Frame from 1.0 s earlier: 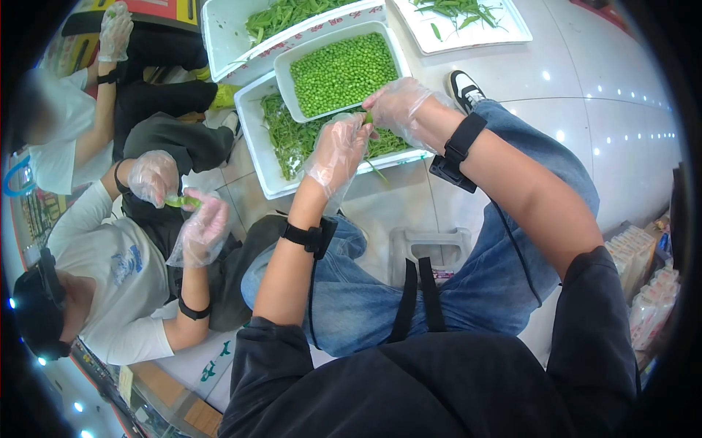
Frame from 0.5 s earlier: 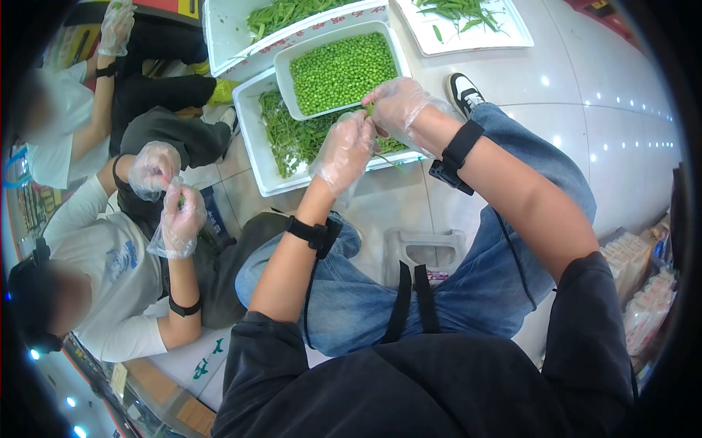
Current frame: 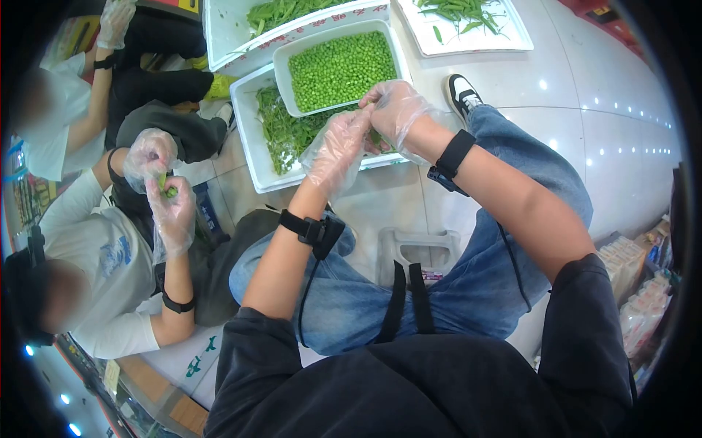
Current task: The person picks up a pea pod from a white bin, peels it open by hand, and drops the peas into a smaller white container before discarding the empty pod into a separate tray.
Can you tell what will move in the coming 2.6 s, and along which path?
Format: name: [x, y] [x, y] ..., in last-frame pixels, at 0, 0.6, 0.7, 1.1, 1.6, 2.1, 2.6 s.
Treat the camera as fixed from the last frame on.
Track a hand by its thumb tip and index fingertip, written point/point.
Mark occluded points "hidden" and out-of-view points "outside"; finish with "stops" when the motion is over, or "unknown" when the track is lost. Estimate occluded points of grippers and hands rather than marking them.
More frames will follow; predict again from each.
green pea pod: [363, 108] [358, 107] [359, 108] [360, 113] [351, 108] [342, 103] [352, 114]
left hand: [370, 111]/[380, 130] [358, 102]/[365, 124] [359, 103]/[365, 124] [355, 102]/[360, 124] [346, 102]/[359, 113] [340, 105]/[357, 117] [341, 103]/[360, 119]
right hand: [363, 118]/[366, 109] [360, 117]/[369, 117] [362, 122]/[371, 118] [361, 126]/[370, 114] [361, 112]/[351, 103] [354, 109]/[348, 100] [353, 106]/[354, 98]

